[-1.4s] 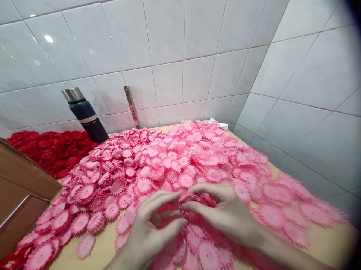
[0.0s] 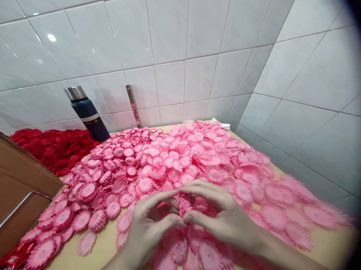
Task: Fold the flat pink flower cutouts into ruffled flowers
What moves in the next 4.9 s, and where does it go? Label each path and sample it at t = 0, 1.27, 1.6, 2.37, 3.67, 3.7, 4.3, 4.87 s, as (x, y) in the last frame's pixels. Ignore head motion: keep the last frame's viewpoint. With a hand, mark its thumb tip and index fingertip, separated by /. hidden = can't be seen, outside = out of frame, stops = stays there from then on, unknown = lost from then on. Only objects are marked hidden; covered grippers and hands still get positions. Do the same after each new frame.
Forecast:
pink flower cutout stack: (183, 204) (187, 191) (188, 190) (180, 137) (210, 106) (203, 111) (170, 149) (167, 159)
right hand: (184, 214)/(178, 197) (198, 177)/(196, 182) (199, 174)/(196, 176) (186, 130)/(187, 137) (213, 101)/(219, 108) (209, 104)/(212, 113) (170, 163)/(172, 152) (158, 165)/(173, 155)

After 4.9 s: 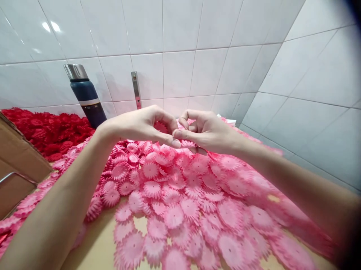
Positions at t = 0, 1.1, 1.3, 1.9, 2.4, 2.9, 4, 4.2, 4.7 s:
pink flower cutout stack: (180, 135) (185, 146) (199, 129) (184, 136) (180, 132) (194, 119) (178, 168) (171, 168) (162, 172)
left hand: (180, 147)/(176, 145) (180, 156)/(174, 161) (178, 166)/(177, 174) (184, 154)/(178, 147) (182, 148)/(174, 148) (165, 165)/(155, 163) (185, 179)/(185, 172) (174, 176)/(174, 179) (166, 173)/(166, 176)
right hand: (171, 139)/(187, 132) (191, 144)/(202, 133) (199, 134)/(207, 131) (183, 152)/(180, 136) (176, 142)/(198, 132) (193, 125)/(207, 122) (177, 179)/(178, 156) (172, 171)/(185, 153) (171, 181)/(170, 170)

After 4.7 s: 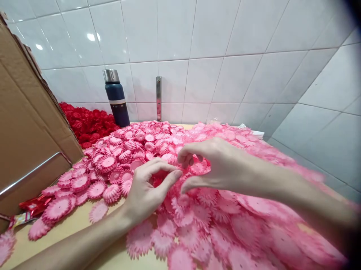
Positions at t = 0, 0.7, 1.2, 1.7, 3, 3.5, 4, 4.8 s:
pink flower cutout stack: (178, 171) (165, 161) (165, 162) (167, 165) (170, 161) (182, 159) stops
left hand: (182, 172)/(181, 176) (166, 165)/(166, 163) (167, 164)/(155, 189) (167, 168)/(174, 158) (169, 172)/(181, 161) (167, 184)/(176, 147) (170, 174)/(170, 157) (167, 171)/(168, 160)
right hand: (186, 181)/(185, 171) (199, 181)/(201, 187) (196, 165)/(193, 162) (190, 155)/(193, 161) (186, 160)/(196, 162) (189, 147)/(180, 144) (191, 150)/(213, 156) (189, 142)/(213, 143)

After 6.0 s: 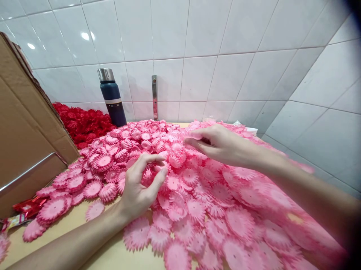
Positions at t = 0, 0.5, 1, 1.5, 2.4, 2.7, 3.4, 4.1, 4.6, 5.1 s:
pink serrated flower cutout: (176, 205) (176, 205) (176, 205) (178, 160) (180, 170) (176, 166) (170, 167) (170, 165) (170, 166) (171, 172)
left hand: (164, 170)/(166, 163) (172, 183)/(187, 164) (163, 170)/(174, 165) (170, 174)/(174, 166) (173, 177)/(174, 166) (171, 173)/(172, 173) (171, 175)/(173, 170) (165, 173)/(167, 168) (167, 173)/(169, 166) (172, 179)/(176, 177)
right hand: (188, 143)/(205, 151) (185, 175)/(207, 175) (189, 186)/(193, 180) (189, 168)/(185, 164) (190, 172)/(191, 173) (181, 174)/(174, 162) (174, 170)/(171, 160) (174, 168)/(171, 157) (175, 171)/(178, 165) (171, 186)/(179, 167)

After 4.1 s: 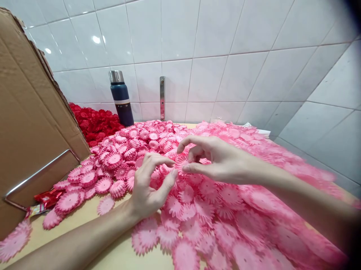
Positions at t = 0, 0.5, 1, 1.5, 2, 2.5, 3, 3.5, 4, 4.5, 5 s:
pink serrated flower cutout: (179, 164) (180, 165) (182, 171) (180, 170) (173, 166) (171, 165) hidden hidden hidden hidden hidden
layered pink flower cutout: (185, 256) (185, 256) (185, 256) (185, 256) (185, 256) outside (184, 167) (186, 152) (178, 158) (177, 163) (180, 163)
left hand: (174, 172)/(176, 167) (175, 172)/(178, 166) (181, 178)/(185, 176) (177, 174)/(183, 176) (171, 167)/(174, 167) (171, 166)/(174, 164) (177, 176)/(180, 168) (170, 169)/(177, 166) (182, 178)/(182, 154) (175, 174)/(177, 155) (176, 176)/(177, 158)
right hand: (183, 167)/(180, 157) (184, 170)/(187, 165) (181, 185)/(188, 166) (179, 175)/(185, 166) (201, 135)/(211, 125) outside/(178, 255) (194, 169)/(193, 173) (198, 146)/(194, 145) (182, 159)/(179, 150) (183, 167)/(181, 154) (189, 165)/(190, 152)

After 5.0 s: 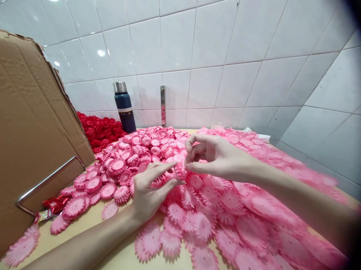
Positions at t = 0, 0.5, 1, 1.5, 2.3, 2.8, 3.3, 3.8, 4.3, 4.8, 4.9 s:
layered pink flower cutout: (180, 169) (163, 174) (178, 170) (179, 172) (178, 162) (178, 165) (173, 169) (178, 168) (177, 165) (177, 170) (179, 171)
left hand: (178, 181)/(178, 163) (175, 178)/(172, 160) (177, 180)/(178, 163) (178, 180)/(178, 164) (172, 171)/(171, 161) (175, 171)/(178, 175) (170, 168)/(172, 177) (171, 170)/(173, 178) (172, 170)/(178, 171) (172, 177)/(183, 170) (174, 179)/(183, 168)
right hand: (190, 171)/(190, 158) (204, 147)/(199, 146) (185, 172)/(185, 171) (189, 174)/(186, 171) (196, 163)/(195, 160) (189, 170)/(189, 168) (199, 156)/(196, 157) (192, 160)/(191, 161) (182, 172)/(182, 163) (180, 173)/(178, 169) (184, 169)/(183, 174)

